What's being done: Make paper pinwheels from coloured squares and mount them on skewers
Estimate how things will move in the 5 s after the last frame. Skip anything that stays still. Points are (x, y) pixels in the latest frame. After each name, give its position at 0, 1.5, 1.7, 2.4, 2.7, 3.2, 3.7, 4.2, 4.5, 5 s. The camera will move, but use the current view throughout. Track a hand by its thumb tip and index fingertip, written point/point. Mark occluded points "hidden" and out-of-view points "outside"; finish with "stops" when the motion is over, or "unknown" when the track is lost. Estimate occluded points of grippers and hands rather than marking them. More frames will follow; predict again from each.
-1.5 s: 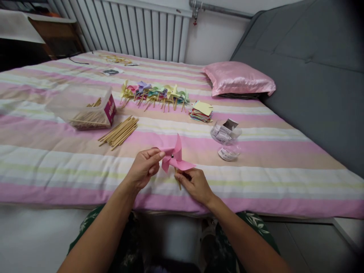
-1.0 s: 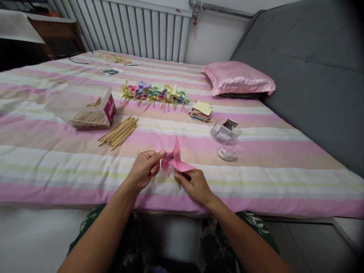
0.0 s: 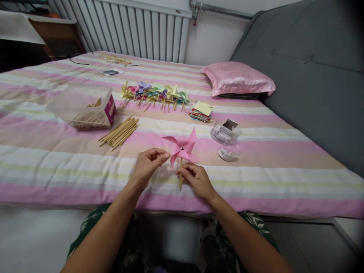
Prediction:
pink paper pinwheel on a skewer: (182, 149) (192, 144) (193, 146) (195, 148) (194, 148) (193, 146) (197, 150) (197, 151) (195, 148) (187, 142)
left hand: (171, 154)/(168, 156) (188, 177)/(188, 180) (188, 179)/(188, 182) (189, 181)/(189, 184) (188, 180)/(189, 183) (188, 179)/(188, 183) (188, 183)/(188, 185) (188, 183)/(188, 185) (188, 181)/(187, 183) (186, 172)/(182, 175)
right hand: (180, 169)/(177, 174) (194, 159)/(195, 155) (194, 160)/(195, 155) (197, 159)/(193, 154) (197, 158)/(196, 156) (203, 157)/(211, 151) (207, 153)/(204, 152) (207, 152)/(203, 154) (209, 152)/(206, 149) (196, 159)/(197, 157)

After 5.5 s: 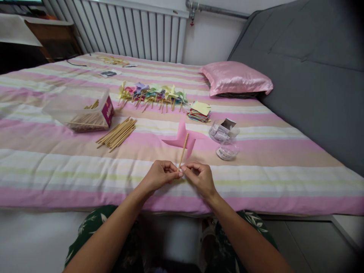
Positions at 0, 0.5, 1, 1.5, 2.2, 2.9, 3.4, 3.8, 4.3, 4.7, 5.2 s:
pink paper pinwheel on a skewer: (185, 141) (187, 139) (190, 145) (195, 144) (194, 143) (198, 148) (201, 151) (202, 152) stops
left hand: (185, 174)/(178, 176) (185, 177)/(177, 177) (185, 181)/(176, 179) (185, 174)/(182, 177) (184, 174)/(181, 176) (185, 177)/(182, 178) (186, 178)/(183, 180) (185, 179)/(183, 181) (185, 180)/(185, 182) (184, 180)/(184, 182) (183, 177)/(182, 177)
right hand: (183, 168)/(181, 169) (181, 169)/(180, 170) (180, 170)/(179, 173) (184, 167)/(183, 170) (199, 156)/(197, 159) (206, 155)/(204, 147) (206, 152)/(203, 152) (204, 153)/(203, 153) (203, 154)/(204, 153) (203, 154)/(204, 155) (207, 151)/(208, 154)

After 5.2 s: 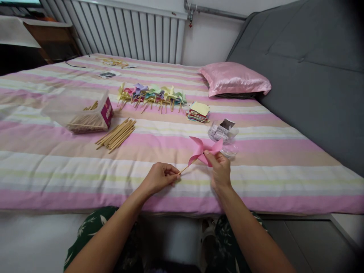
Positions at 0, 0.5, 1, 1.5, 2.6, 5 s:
pink paper pinwheel on a skewer: (203, 152) (171, 127) (151, 121) (149, 126) (149, 125) (127, 89)
left hand: (182, 178)/(182, 177) (167, 158)/(165, 158) (153, 151)/(154, 153) (147, 157)/(151, 155) (147, 155)/(150, 154) (127, 100)/(123, 102)
right hand: (207, 151)/(207, 154) (205, 152)/(201, 152) (189, 159)/(189, 157) (190, 162)/(189, 158) (187, 139)/(190, 137) (170, 122)/(171, 123)

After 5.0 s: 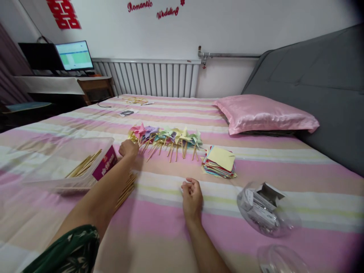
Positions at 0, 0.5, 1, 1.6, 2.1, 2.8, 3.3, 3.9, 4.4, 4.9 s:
left hand: (138, 144)/(133, 147) (131, 214)/(127, 203) outside/(121, 259) outside/(123, 259) outside/(125, 251) (155, 260)/(150, 251) (172, 272)/(175, 257) (171, 268)/(174, 257) stops
right hand: (186, 182)/(187, 180) (188, 183)/(188, 180) (177, 228)/(177, 218) outside outside outside (220, 188)/(220, 185) (217, 162)/(217, 158) stops

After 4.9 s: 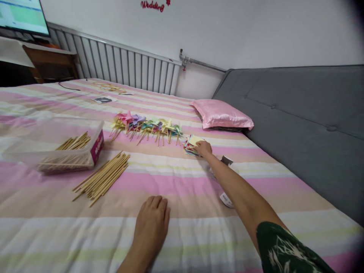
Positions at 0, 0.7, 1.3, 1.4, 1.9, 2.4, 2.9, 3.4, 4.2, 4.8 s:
pale yellow paper square with slits: (195, 141) (196, 142) (211, 134) (208, 139) (174, 221) (176, 220) (178, 218) (177, 215) (177, 218) (177, 221)
left hand: (167, 206)/(168, 203) (168, 206)/(168, 203) (168, 207)/(168, 204) (167, 206)/(167, 204) (134, 225)/(135, 215) (167, 238)/(172, 213) (183, 230)/(183, 206) (182, 229)/(176, 204) (173, 219)/(163, 198) (174, 223)/(165, 195)
right hand: (194, 147)/(196, 145) (203, 140)/(202, 140) (224, 133)/(220, 131) (223, 139)/(217, 136) (176, 257)/(173, 249) (182, 236)/(184, 204) (178, 235)/(181, 204) (179, 234)/(182, 206) (195, 216)/(198, 197) (194, 217)/(195, 199)

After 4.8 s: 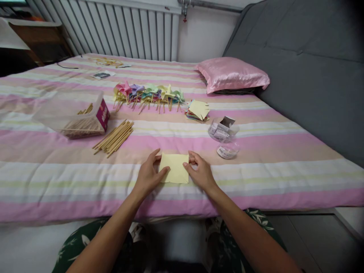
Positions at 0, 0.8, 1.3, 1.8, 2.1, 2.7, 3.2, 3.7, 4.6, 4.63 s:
pale yellow paper square with slits: (174, 168) (179, 159) (176, 167) (182, 166) (182, 165) (175, 176) (173, 175) stops
left hand: (168, 167)/(161, 149) (153, 149)/(164, 153) (165, 159)/(169, 157) (170, 161)/(172, 162) (170, 164)/(171, 164) (173, 169)/(176, 164) (172, 168)/(174, 163) (172, 169)/(175, 164) (174, 170)/(177, 167) (174, 170)/(177, 167)
right hand: (186, 163)/(188, 151) (188, 162)/(185, 164) (182, 177)/(179, 173) (191, 171)/(188, 154) (194, 167)/(192, 167) (190, 175)/(188, 176) (186, 177)/(184, 177) (183, 182)/(183, 180) (182, 178)/(186, 177) (181, 178)/(186, 177)

